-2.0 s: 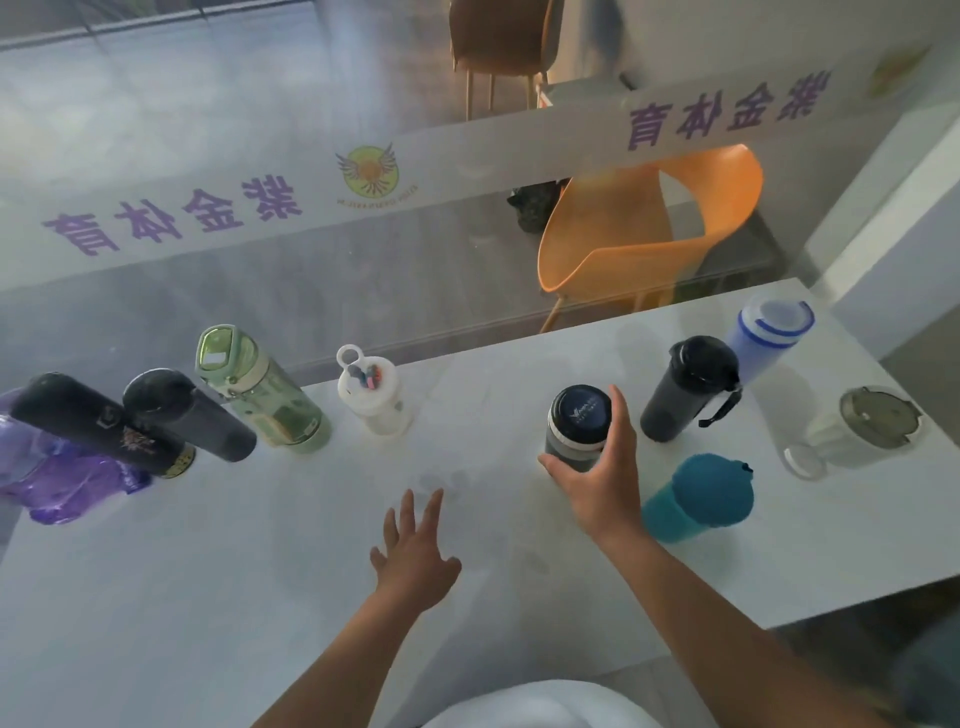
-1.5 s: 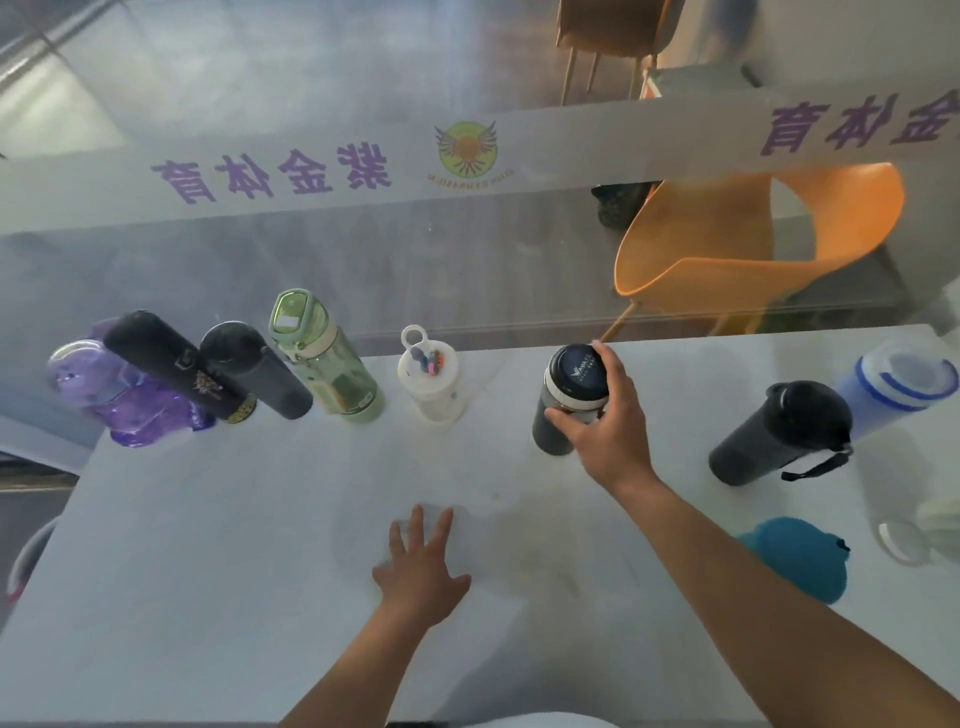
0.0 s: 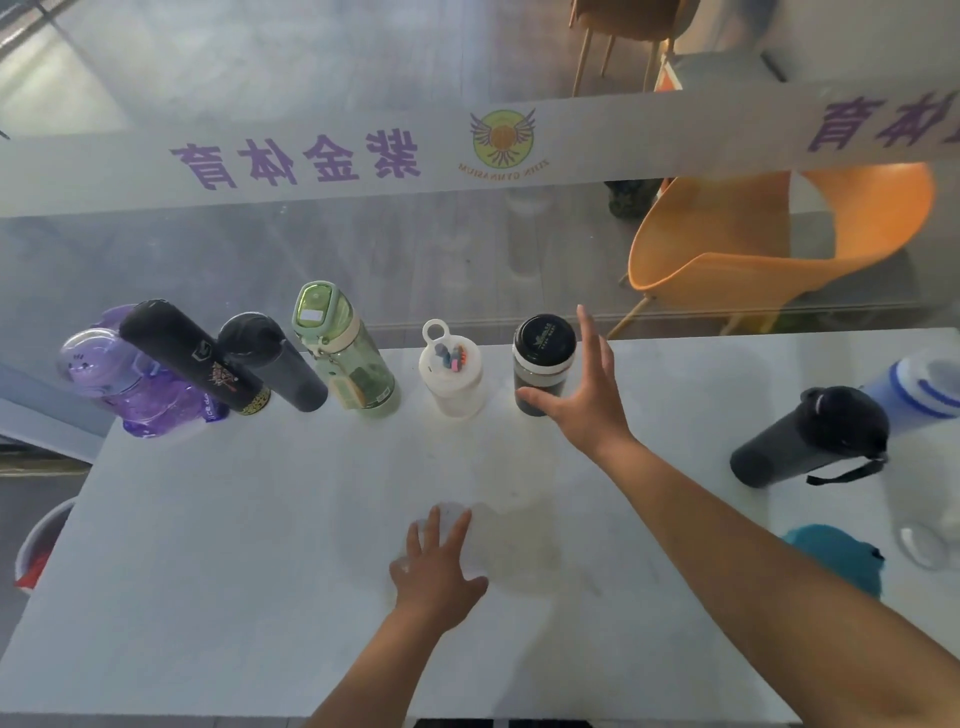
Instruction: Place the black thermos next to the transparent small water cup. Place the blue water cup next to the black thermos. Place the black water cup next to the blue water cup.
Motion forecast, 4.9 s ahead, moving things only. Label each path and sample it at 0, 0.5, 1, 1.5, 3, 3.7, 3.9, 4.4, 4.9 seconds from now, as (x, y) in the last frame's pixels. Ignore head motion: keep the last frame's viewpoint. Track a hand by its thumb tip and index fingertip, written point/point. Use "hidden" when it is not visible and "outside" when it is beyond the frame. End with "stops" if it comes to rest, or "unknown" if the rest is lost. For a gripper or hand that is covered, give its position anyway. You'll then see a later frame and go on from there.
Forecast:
blue water cup: (837, 558) (837, 558) (772, 544) (644, 369) (629, 365) stops
black water cup with strap: (810, 435) (810, 435) (810, 435) (810, 435) (810, 435) (779, 425) (754, 379) (704, 356) (717, 358)
left hand: (486, 574)/(466, 507) (569, 600)/(562, 524) (568, 585)/(552, 512) (552, 594)/(541, 523) (594, 576)/(580, 506) (631, 588)/(622, 513) (628, 585)/(620, 510) (624, 591)/(616, 518) (626, 591)/(619, 518)
right hand: (522, 389)/(580, 310) (767, 569)/(857, 509) (738, 560)/(776, 484) (631, 378)/(648, 316) (725, 386)/(760, 324) (798, 439)/(847, 377) (769, 390)/(820, 327) (713, 362)/(747, 303) (723, 366)/(759, 306)

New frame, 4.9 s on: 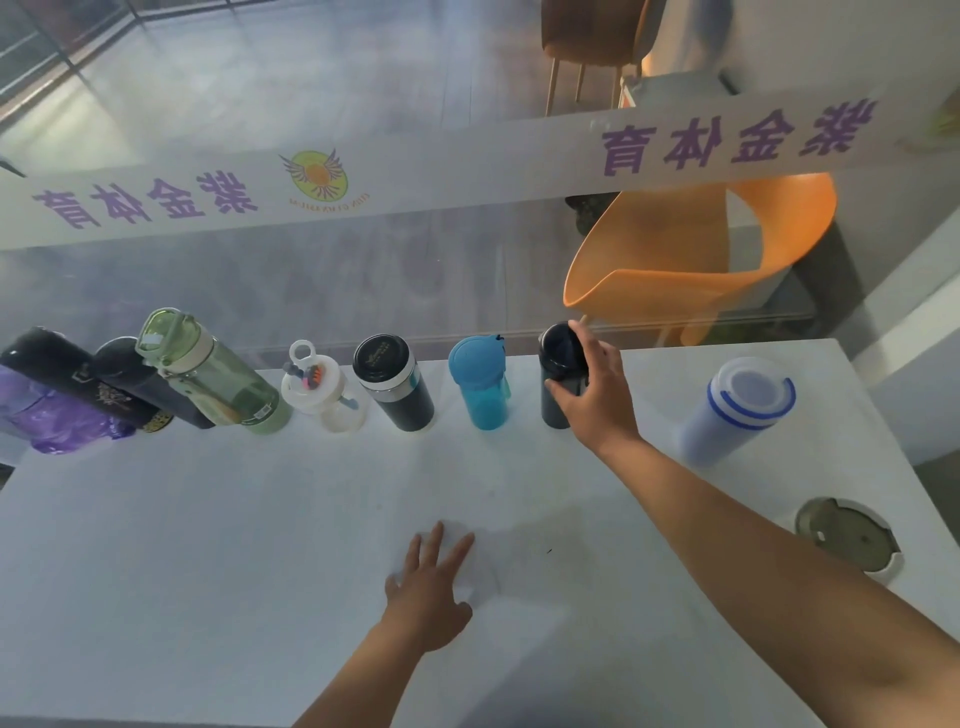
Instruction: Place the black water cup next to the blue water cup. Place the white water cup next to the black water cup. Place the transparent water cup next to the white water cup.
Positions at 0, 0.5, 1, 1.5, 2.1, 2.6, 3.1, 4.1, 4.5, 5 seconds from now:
white water cup with blue rings: (737, 410) (737, 410) (737, 410) (723, 418) (647, 383) (638, 379) (651, 376) stops
transparent cup with olive lid: (845, 539) (845, 539) (845, 539) (845, 539) (845, 539) (845, 539) (845, 539) (810, 512) (757, 385) (722, 372)
left hand: (462, 602)/(469, 531) (469, 600)/(471, 525) (550, 631)/(554, 549) (553, 630)/(538, 550) (584, 658)/(555, 580) (582, 665)/(559, 585) (592, 650)/(567, 571) (633, 607)/(597, 534) (612, 634)/(583, 559) (604, 640)/(584, 564)
right hand: (548, 380)/(574, 322) (573, 438)/(627, 379) (741, 553)/(769, 504) (727, 433)/(735, 359) (651, 380)/(637, 328) (640, 376)/(629, 325) (655, 384)/(665, 303) (805, 554)/(833, 473) (750, 408)/(785, 347) (712, 382)/(743, 329)

